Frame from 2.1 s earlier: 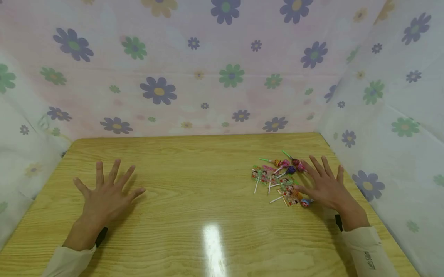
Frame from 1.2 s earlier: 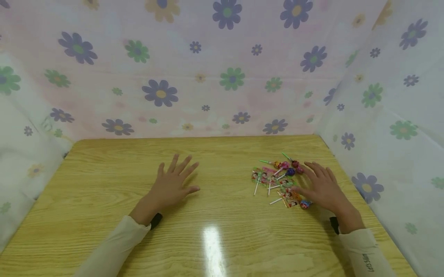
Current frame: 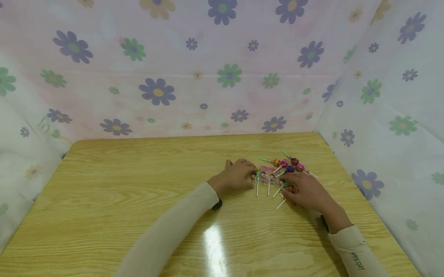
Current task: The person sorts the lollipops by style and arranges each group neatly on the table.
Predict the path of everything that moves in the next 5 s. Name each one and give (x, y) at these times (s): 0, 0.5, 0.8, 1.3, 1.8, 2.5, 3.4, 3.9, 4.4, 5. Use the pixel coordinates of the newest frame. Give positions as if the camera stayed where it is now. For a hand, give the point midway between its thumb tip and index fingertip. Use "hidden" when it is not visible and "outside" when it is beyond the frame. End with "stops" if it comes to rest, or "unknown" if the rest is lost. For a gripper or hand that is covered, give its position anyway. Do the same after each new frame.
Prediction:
flat lollipop in green wrapper: (258, 176) (256, 177) (256, 178) (254, 179) (252, 179) (241, 174) (198, 167) (170, 168) (155, 172) (152, 173)
left hand: (263, 177) (262, 177) (262, 178) (261, 180) (257, 182) (245, 176) (202, 169) (174, 169) (158, 174) (155, 174)

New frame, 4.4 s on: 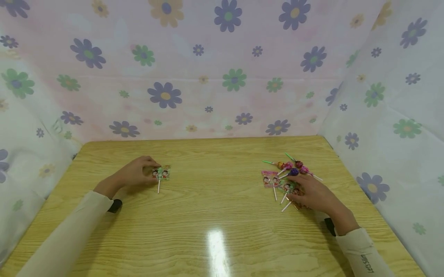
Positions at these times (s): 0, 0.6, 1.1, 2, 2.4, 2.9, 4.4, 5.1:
flat lollipop in green wrapper: (289, 188) (289, 188) (290, 188) (290, 186) (287, 185) (279, 182) (251, 172) (238, 171)
right hand: (292, 188) (292, 187) (293, 187) (293, 187) (290, 186) (282, 183) (254, 172) (240, 171)

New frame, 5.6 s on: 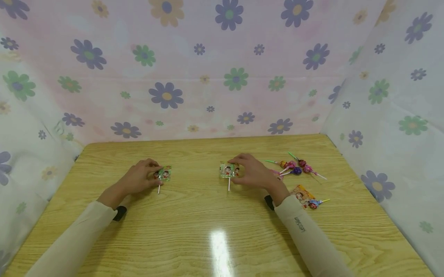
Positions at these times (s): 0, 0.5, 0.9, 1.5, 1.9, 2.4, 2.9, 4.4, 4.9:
flat lollipop in green wrapper: (230, 171) (221, 171) (213, 169) (199, 171) (192, 171) (182, 172) stops
right hand: (233, 171) (223, 171) (216, 170) (201, 172) (194, 172) (185, 173) (183, 173) (187, 172) (221, 172)

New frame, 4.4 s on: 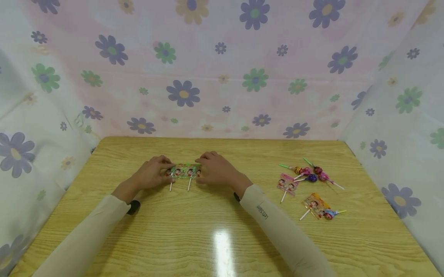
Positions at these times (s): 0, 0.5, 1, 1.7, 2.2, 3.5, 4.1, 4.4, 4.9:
flat lollipop in pink wrapper: (288, 184) (288, 184) (288, 184) (288, 184) (288, 184) (287, 182) (284, 179) (282, 178) (272, 174)
right hand: (199, 171) (234, 174) (278, 181) (293, 186) (292, 184) (292, 183) (289, 180) (286, 178) (276, 174)

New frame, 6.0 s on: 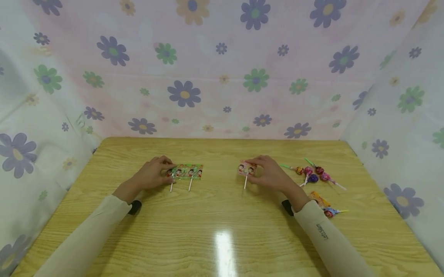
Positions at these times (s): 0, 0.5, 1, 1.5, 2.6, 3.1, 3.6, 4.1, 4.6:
flat lollipop in pink wrapper: (247, 169) (237, 171) (224, 173) (216, 174) (209, 172) stops
right hand: (250, 170) (240, 172) (227, 174) (218, 174) (212, 173) (212, 174) (213, 174) (227, 177) (263, 183)

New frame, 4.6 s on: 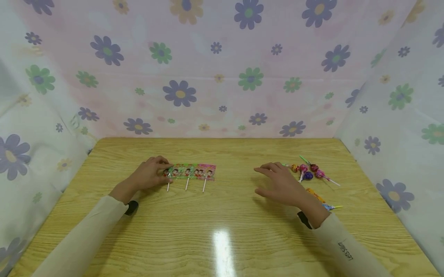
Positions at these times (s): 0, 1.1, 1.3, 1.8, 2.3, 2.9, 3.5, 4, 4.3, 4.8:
flat lollipop in orange wrapper: (314, 196) (311, 199) (311, 199) (309, 198) (309, 197) (311, 195) (302, 190) (290, 185) (282, 183) (271, 179)
right hand: (259, 181) (316, 202) (316, 202) (312, 201) (313, 200) (314, 198) (305, 193) (294, 187) (287, 184) (274, 180)

